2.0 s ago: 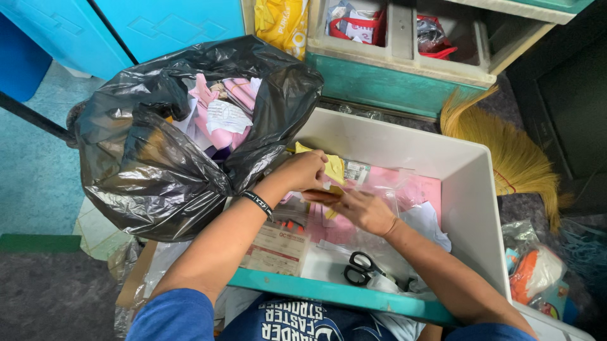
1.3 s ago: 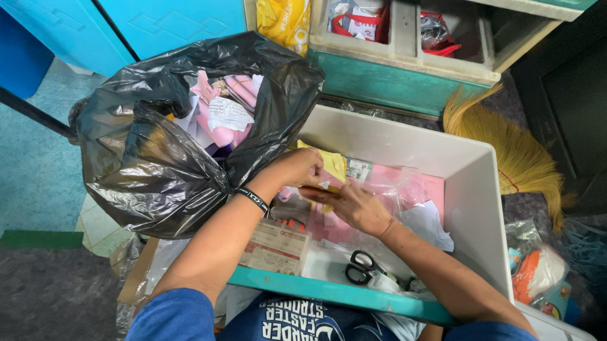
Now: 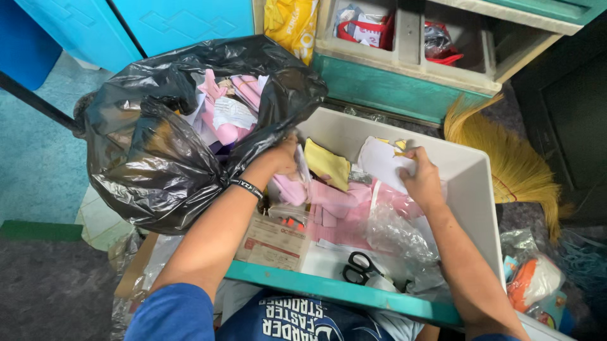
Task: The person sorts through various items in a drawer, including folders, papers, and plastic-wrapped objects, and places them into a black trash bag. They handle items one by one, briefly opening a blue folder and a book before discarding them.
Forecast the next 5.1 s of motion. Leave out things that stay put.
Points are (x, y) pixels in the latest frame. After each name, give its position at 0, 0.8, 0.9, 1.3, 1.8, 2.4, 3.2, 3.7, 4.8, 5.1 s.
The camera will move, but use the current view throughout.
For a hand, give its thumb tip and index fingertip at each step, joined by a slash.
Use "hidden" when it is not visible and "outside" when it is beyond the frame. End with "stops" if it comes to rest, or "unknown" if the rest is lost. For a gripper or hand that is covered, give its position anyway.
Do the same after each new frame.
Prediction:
black trash bag: (192, 139) (192, 139) (192, 139) (192, 139) (192, 139) (192, 139) (192, 139) (192, 139) (180, 132) (180, 127)
bunch of pink, yellow and white papers: (327, 169) (327, 168) (334, 167) (347, 168) (355, 153) (364, 133) (232, 97) (226, 94) (210, 89) (210, 89)
small red and white carton: hidden hidden hidden hidden (288, 188) (288, 188) (288, 188) (288, 188) (323, 127) (230, 110)
left hand: (290, 152)/(279, 134) (307, 191)/(295, 154) (307, 179)/(300, 148) (312, 185)/(328, 168) (337, 173)/(347, 156) (350, 163)/(353, 134) (230, 114)/(225, 97) (227, 116)/(217, 102) (290, 152)/(291, 152) (301, 149)/(294, 151)
right hand: (396, 171)/(405, 156) (355, 195)/(357, 181) (366, 182)/(373, 171) (376, 176)/(371, 162) (381, 172)/(378, 159) (384, 166)/(393, 137) (307, 129)/(302, 94) (292, 107)/(308, 47) (346, 139)/(329, 119) (272, 134)/(269, 111)

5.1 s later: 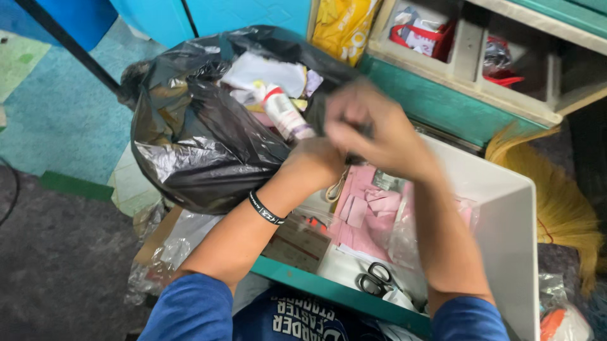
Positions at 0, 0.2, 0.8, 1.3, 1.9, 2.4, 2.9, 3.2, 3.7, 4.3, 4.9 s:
black trash bag: (232, 121) (234, 121) (239, 120) (244, 129) (237, 129) (237, 129) (237, 129) (237, 129) (237, 129) (237, 129) (226, 123)
small red and white carton: (283, 112) (274, 123) stops
flat clear package with printed label: (297, 244) (297, 244) (311, 236) (362, 233) (373, 201) (384, 199) (407, 202) (439, 218) outside outside outside
packet of orange and black items: (317, 225) (317, 225) hidden hidden (367, 249) outside outside stops
folded pink paper scraps: (365, 208) (365, 208) (365, 208) (365, 208) (365, 208) (365, 208) (365, 208) (365, 208) (366, 213) (346, 241) (342, 240)
left hand: (342, 160)/(335, 160) (341, 163)/(339, 157) (344, 155)/(350, 137) (364, 209)/(368, 191) (363, 178)/(357, 169) (378, 174)/(370, 172) (399, 176)/(385, 170) (407, 210)/(414, 186) (345, 237)/(378, 211) (354, 215)/(365, 205) (331, 150)/(340, 132)
right hand: (328, 146)/(328, 121) (357, 210)/(356, 210) (327, 240)/(325, 211) (383, 218)/(378, 204) (388, 244)/(382, 227) outside outside (460, 226)/(474, 219) outside (394, 223)/(405, 199) (383, 199)/(390, 177)

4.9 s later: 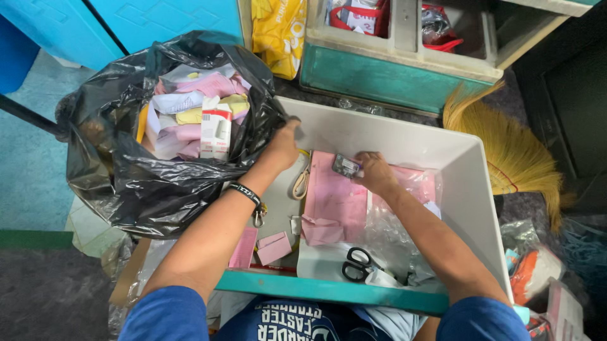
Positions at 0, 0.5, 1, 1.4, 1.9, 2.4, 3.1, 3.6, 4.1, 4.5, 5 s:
small dark labeled packet: (347, 167) (354, 173) (370, 169) (383, 132) (371, 160) (356, 165) (347, 163) (346, 159) (347, 162) (357, 159) (447, 162)
clear plastic bag with white strip: (408, 185) (408, 185) (386, 204) (371, 194) (370, 200) (350, 195) (339, 190) (347, 193) (345, 193) (340, 189) (319, 194)
folded pink paper scraps: (322, 230) (324, 225) (331, 170) (331, 164) (330, 155) (329, 144) (321, 140) (321, 143) (322, 145) (314, 140) hidden
left hand: (291, 143)/(297, 123) (319, 242)/(337, 212) (331, 182)/(335, 173) (340, 160)/(340, 158) (347, 171)/(351, 159) (342, 155)/(341, 153) (334, 147)/(331, 143) (336, 157)/(333, 149) (338, 160)/(334, 154) (327, 157)/(321, 141) (308, 163)/(322, 165)
right hand: (353, 181)/(356, 159) (364, 176)/(365, 166) (384, 173)/(382, 164) (386, 146)/(389, 143) (377, 149)/(377, 145) (373, 156)/(371, 150) (362, 161)/(359, 161) (363, 155)/(359, 160) (361, 160)/(354, 161) (380, 159)/(376, 156) (454, 163)/(457, 153)

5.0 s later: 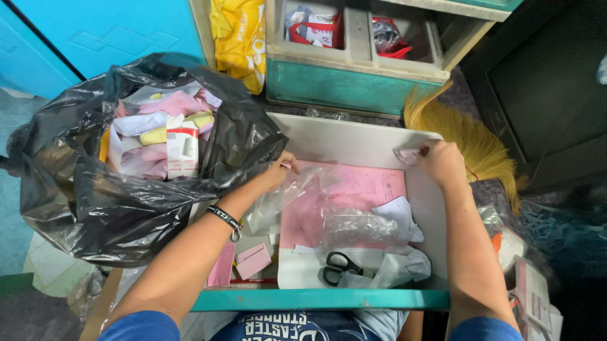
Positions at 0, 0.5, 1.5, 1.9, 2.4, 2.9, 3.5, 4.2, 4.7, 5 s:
black trash bag: (140, 163) (140, 163) (140, 163) (140, 163) (140, 163) (140, 163) (140, 163) (150, 169) (110, 163) (82, 180)
small dark labeled packet: (409, 155) (491, 156) hidden hidden hidden hidden hidden hidden hidden hidden
clear plastic bag with white strip: (287, 196) (284, 198) (298, 159) (309, 168) (308, 173) (110, 114) (129, 111) (143, 135) stops
crumpled clear plastic wrap: (360, 228) (360, 228) (360, 228) (344, 172) (370, 128) (366, 97) (157, 78) (153, 115) stops
folded pink paper scraps: hidden hidden hidden hidden hidden (146, 143) (195, 156) (199, 167) hidden hidden
left hand: (282, 170)/(296, 170) (268, 173)/(279, 173) (280, 143)/(288, 135) (291, 151)/(300, 139) (295, 150)/(318, 123) (184, 111)/(178, 109) (152, 121)/(154, 131) (104, 90)/(89, 103) outside outside
right hand: (418, 157)/(419, 147) (505, 167)/(507, 161) (384, 227)/(383, 195) (372, 181)/(355, 155) (391, 154)/(383, 127) (355, 132)/(370, 123) (203, 142)/(170, 114) (259, 107)/(266, 104) (272, 65)/(266, 74) (264, 72)/(263, 82)

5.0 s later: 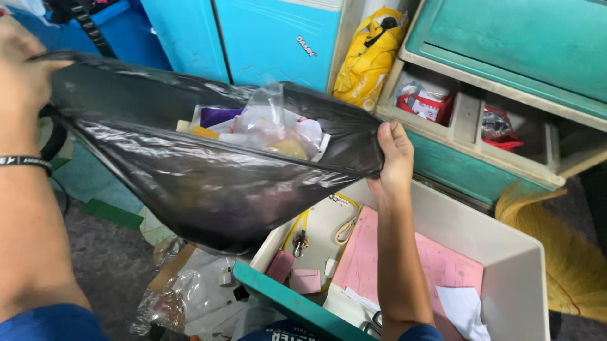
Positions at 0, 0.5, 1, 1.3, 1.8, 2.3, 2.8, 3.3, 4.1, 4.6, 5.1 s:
black trash bag: (228, 161) (189, 175) (211, 166) (237, 163) (258, 178) stops
pink envelope folder with white flap: (413, 270) (413, 270) (413, 270) (413, 270) (413, 270) (414, 264) (417, 265) (430, 265) (434, 172) (482, 175) (511, 185)
left hand: (70, 72)/(52, 65) (20, 104)/(0, 110) (76, 58)/(62, 49) (324, 298)/(332, 285) (327, 289)/(332, 286) (369, 266)/(367, 251) (374, 247)/(361, 239) (381, 251)/(380, 228) (351, 160)/(345, 143) (380, 192)/(380, 180) (390, 217)/(398, 210)
right hand: (386, 125)/(382, 132) (331, 155)/(333, 164) (347, 129)/(342, 127) (356, 150)/(352, 148) (388, 242)/(391, 212) (385, 256)/(387, 224) (472, 274)/(481, 265) (470, 270)/(483, 257) (474, 270)/(476, 251) (507, 230)/(542, 229) (482, 226)/(522, 219)

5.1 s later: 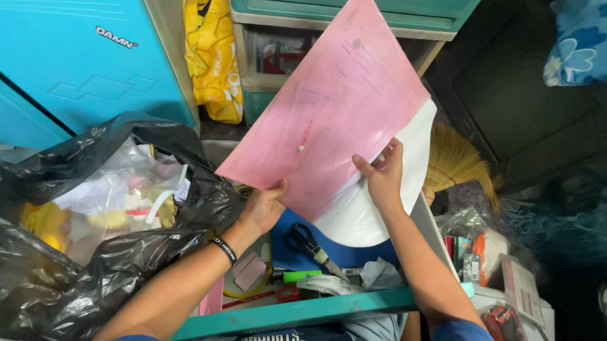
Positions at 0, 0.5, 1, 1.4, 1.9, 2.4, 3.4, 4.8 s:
pink envelope folder with white flap: (332, 123) (333, 139) (302, 129) (302, 130) (313, 135) (292, 102) (507, 206) (479, 229)
black-handled scissors: (318, 254) (318, 254) (318, 254) (318, 254) (318, 254) (318, 254) (320, 244) (316, 154)
left hand: (284, 181)/(289, 171) (262, 167)/(271, 154) (252, 151)/(263, 145) (240, 149)/(259, 143) (244, 152)/(259, 145) (239, 143)/(238, 130) (299, 245)/(309, 234) (309, 178)/(305, 174)
right hand: (355, 155)/(379, 135) (365, 156)/(376, 131) (353, 163)/(348, 150) (338, 173)/(354, 133) (353, 161)/(351, 158) (450, 119)/(451, 108) (521, 240)/(539, 240) (319, 192)/(320, 195)

